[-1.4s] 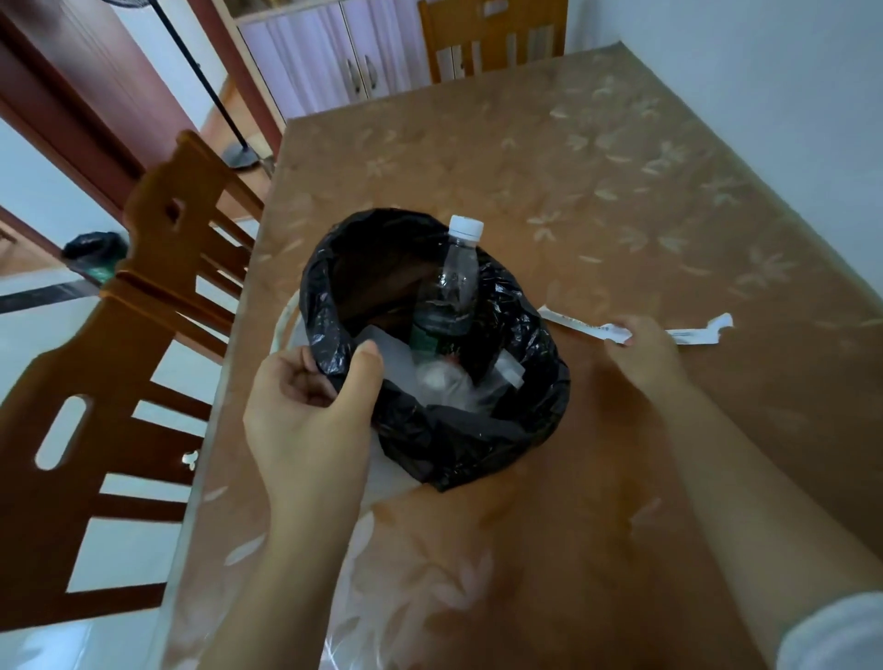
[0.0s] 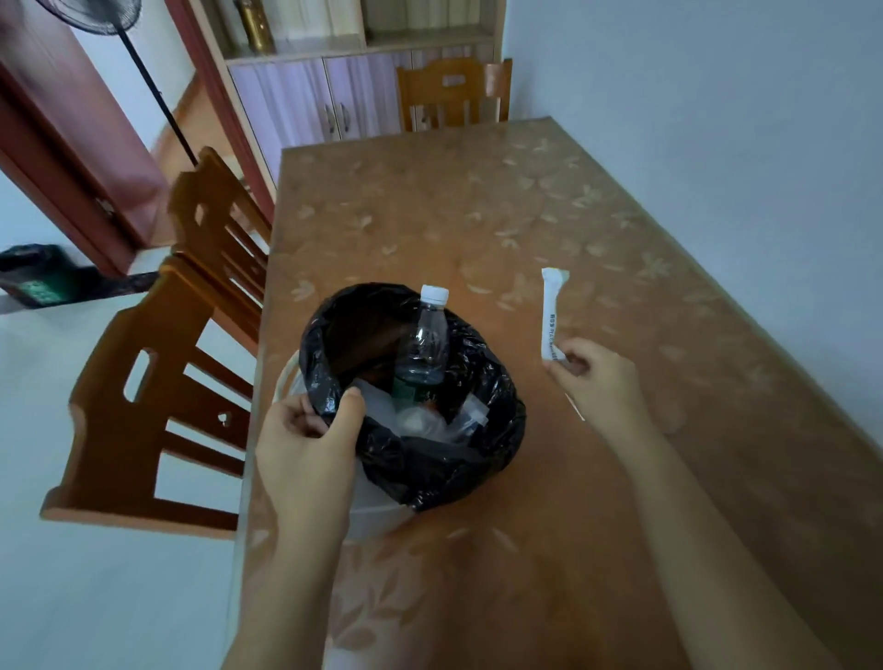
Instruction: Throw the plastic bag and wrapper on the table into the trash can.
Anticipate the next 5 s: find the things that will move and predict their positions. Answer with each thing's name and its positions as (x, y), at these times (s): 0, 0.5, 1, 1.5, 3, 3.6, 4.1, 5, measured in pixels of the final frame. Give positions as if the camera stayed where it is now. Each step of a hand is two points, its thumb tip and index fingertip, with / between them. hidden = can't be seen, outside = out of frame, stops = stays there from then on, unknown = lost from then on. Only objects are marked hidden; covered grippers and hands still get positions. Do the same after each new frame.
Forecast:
trash can with black liner: (404, 403) (358, 490) (318, 568) (226, 632) outside outside outside outside
long white wrapper: (550, 345) (458, 331) (340, 467) (209, 601) outside outside outside outside
left hand: (347, 387)/(331, 414) (277, 471)/(252, 509) (217, 555)/(204, 574) (83, 641)/(76, 664) outside outside outside (1, 665)/outside
right hand: (541, 359)/(543, 358) (436, 349)/(461, 384) (331, 481)/(356, 489) (329, 517)/(328, 470) outside outside outside outside

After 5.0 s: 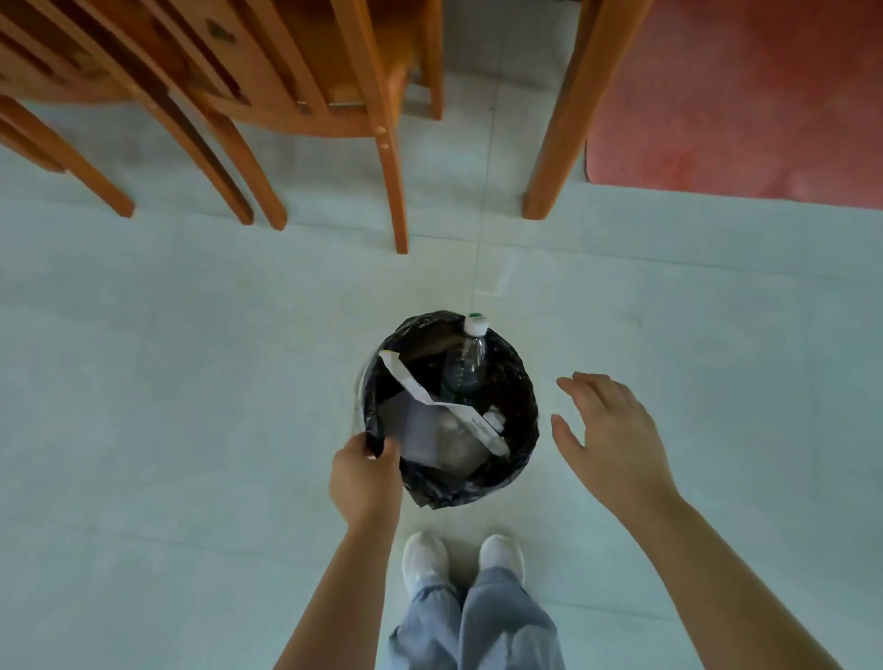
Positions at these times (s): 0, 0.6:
trash can with black liner: (448, 409) (461, 384)
long white wrapper: (441, 405) (457, 380)
left hand: (379, 444)/(378, 465) (409, 415)/(412, 420)
right hand: (559, 419)/(565, 387) (514, 410)/(523, 387)

